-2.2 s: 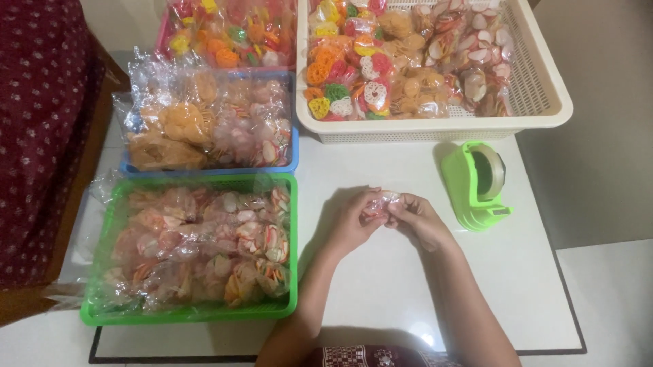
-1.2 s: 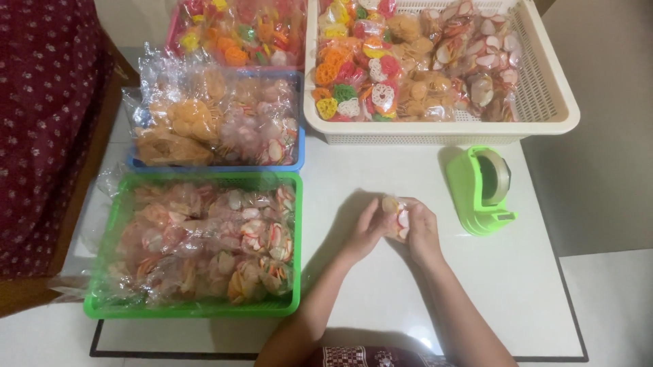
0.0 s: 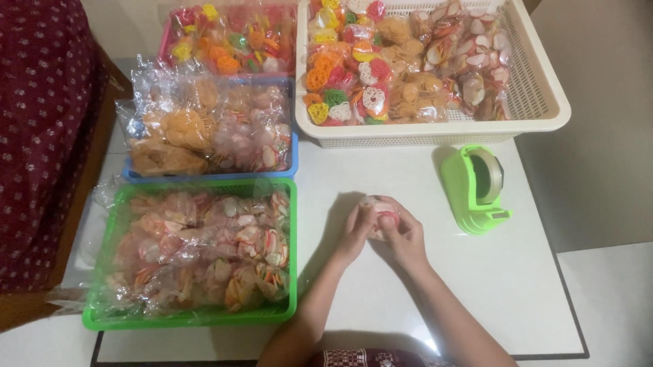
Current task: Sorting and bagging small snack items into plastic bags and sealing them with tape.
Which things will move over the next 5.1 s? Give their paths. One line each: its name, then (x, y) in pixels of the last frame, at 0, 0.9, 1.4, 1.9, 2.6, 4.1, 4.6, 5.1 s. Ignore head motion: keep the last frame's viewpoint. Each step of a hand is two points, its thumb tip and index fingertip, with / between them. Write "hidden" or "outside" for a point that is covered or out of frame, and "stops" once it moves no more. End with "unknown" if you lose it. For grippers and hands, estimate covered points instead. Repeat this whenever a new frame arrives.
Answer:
small bag of red-edged white crackers: (382, 216) (541, 49) (499, 25) (480, 21) (484, 19) (488, 8) stops
left hand: (383, 199)/(387, 197) (496, 78)/(503, 33) (470, 78)/(486, 21) (480, 48)/(476, 45) (466, 80)/(468, 57) (426, 60)/(426, 45) (434, 73)/(434, 49) (434, 74)/(432, 46)
right hand: (373, 214)/(373, 197) (511, 78)/(528, 61) (482, 55)/(491, 39) (469, 52)/(486, 44) (473, 39)/(492, 47) (412, 24)/(408, 21) (436, 25)/(443, 3) (455, 68)/(471, 52)

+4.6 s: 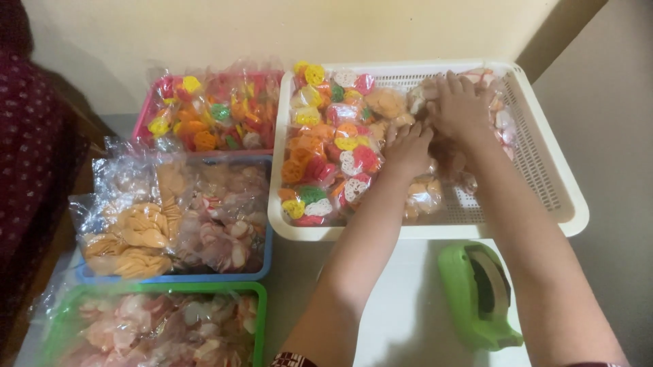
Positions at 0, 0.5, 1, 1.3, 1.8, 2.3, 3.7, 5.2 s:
small bag of red-edged cracker slices: hidden hidden (484, 193) (492, 200) (486, 210) (486, 210) hidden hidden
left hand: (429, 158)/(429, 129) (428, 163)/(427, 128) (445, 186)/(452, 189) (449, 204)/(446, 201) (431, 170)/(436, 164) (435, 176)/(435, 169) (462, 189)/(476, 181) (461, 184)/(472, 174)
right hand: (432, 105)/(440, 79) (450, 176)/(471, 151) (484, 204)/(481, 181) (482, 211)/(485, 196) (449, 182)/(457, 164) (456, 179)/(460, 155) (488, 182)/(490, 175) (501, 159)/(509, 160)

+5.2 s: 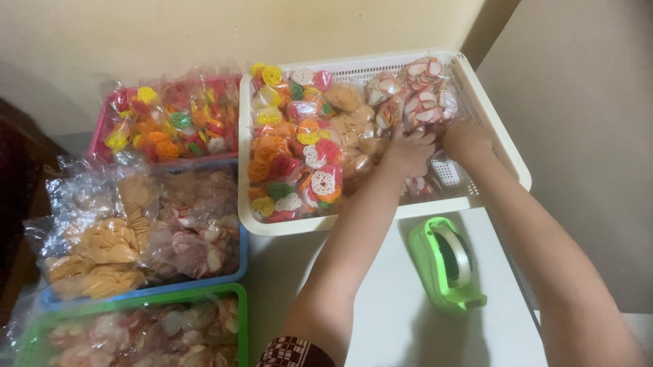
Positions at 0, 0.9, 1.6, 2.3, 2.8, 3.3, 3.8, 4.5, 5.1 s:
small clear bag of red and yellow crackers: hidden hidden hidden hidden hidden hidden (168, 340) outside outside
small bag of red-edged cracker slices: hidden (448, 143) (450, 142) (453, 130) (459, 124) hidden hidden (448, 211) (448, 211)
left hand: (420, 162)/(430, 152) (409, 161)/(415, 164) (413, 149)/(426, 123) (417, 158)/(427, 139) (416, 155)/(431, 150) (369, 195)/(376, 191) (168, 352)/(181, 326) outside (302, 366)/(310, 328)
right hand: (452, 134)/(460, 134) (442, 167)/(444, 143) (422, 197)/(416, 180) (436, 130)/(461, 114) (452, 125)/(472, 108) (457, 100)/(468, 69) (228, 324)/(214, 307) outside outside

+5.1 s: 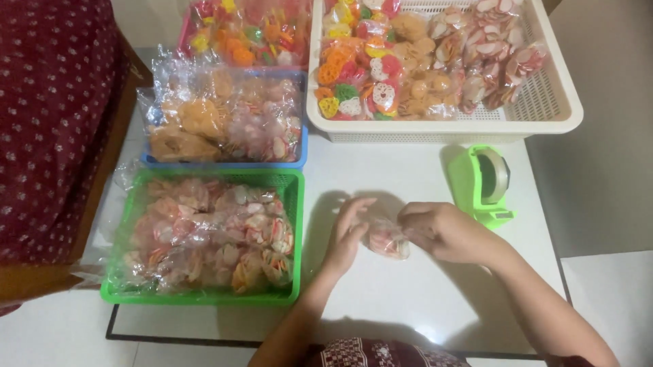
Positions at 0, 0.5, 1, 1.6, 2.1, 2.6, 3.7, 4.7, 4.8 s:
small clear bag of red and yellow crackers: (387, 239) (393, 222) (388, 218) (383, 209) (376, 221) (382, 214) (388, 218) (385, 212) (385, 212)
left hand: (367, 224)/(375, 197) (395, 231)/(390, 208) (398, 227)/(394, 209) (394, 222)/(381, 196) (393, 221)/(392, 208) (391, 224)/(388, 200) (378, 214)/(388, 205) (372, 207)/(374, 189) (375, 211)/(378, 200)
right hand: (408, 235)/(405, 238) (388, 238)/(403, 219) (402, 219)/(404, 218) (418, 205)/(418, 205) (375, 210)/(383, 210) (395, 216)/(387, 194) (417, 194)/(408, 197) (389, 209)/(385, 188) (395, 194)/(382, 195)

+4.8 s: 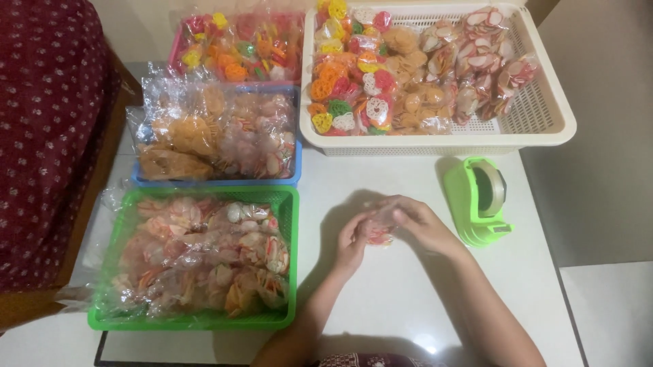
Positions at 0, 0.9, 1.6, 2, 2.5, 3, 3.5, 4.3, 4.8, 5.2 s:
small clear bag of red and yellow crackers: (380, 226) (377, 226) (375, 229) (377, 237) (383, 237) (389, 242) (387, 248) (383, 237) (384, 235) (384, 231)
left hand: (369, 225)/(372, 214) (368, 223)/(374, 209) (374, 227)/(374, 224) (376, 226)/(375, 221) (388, 237)/(387, 220) (387, 244)/(389, 236) (390, 242)/(394, 233) (384, 236)/(384, 221) (375, 228)/(387, 229) (371, 226)/(383, 227)
right hand: (390, 210)/(376, 209) (372, 223)/(369, 219) (387, 225)/(386, 223) (396, 218)/(393, 222) (401, 216)/(402, 217) (387, 240)/(381, 216) (397, 215)/(396, 196) (416, 217)/(412, 215) (418, 209)/(414, 211) (420, 199)/(412, 193)

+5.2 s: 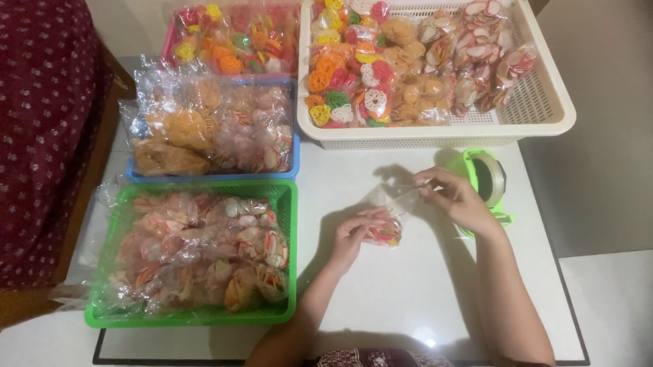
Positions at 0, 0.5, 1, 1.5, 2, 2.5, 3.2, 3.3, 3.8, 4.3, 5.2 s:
left hand: (371, 221)/(384, 222) (371, 219)/(384, 219) (369, 218)/(375, 219) (365, 210)/(369, 204) (403, 193)/(404, 188) (396, 192)/(394, 181) (388, 212)/(389, 201) (387, 212)/(390, 201) (388, 209)/(391, 202) (387, 213)/(387, 206) (392, 221)/(389, 215)
right hand: (421, 193)/(413, 186) (391, 223)/(391, 229) (397, 219)/(396, 224) (391, 219)/(391, 222) (391, 222)/(392, 221) (392, 222)/(394, 221) (392, 222)/(399, 207) (394, 223)/(397, 209) (393, 223)/(393, 215) (398, 224)/(395, 222) (389, 217)/(386, 219)

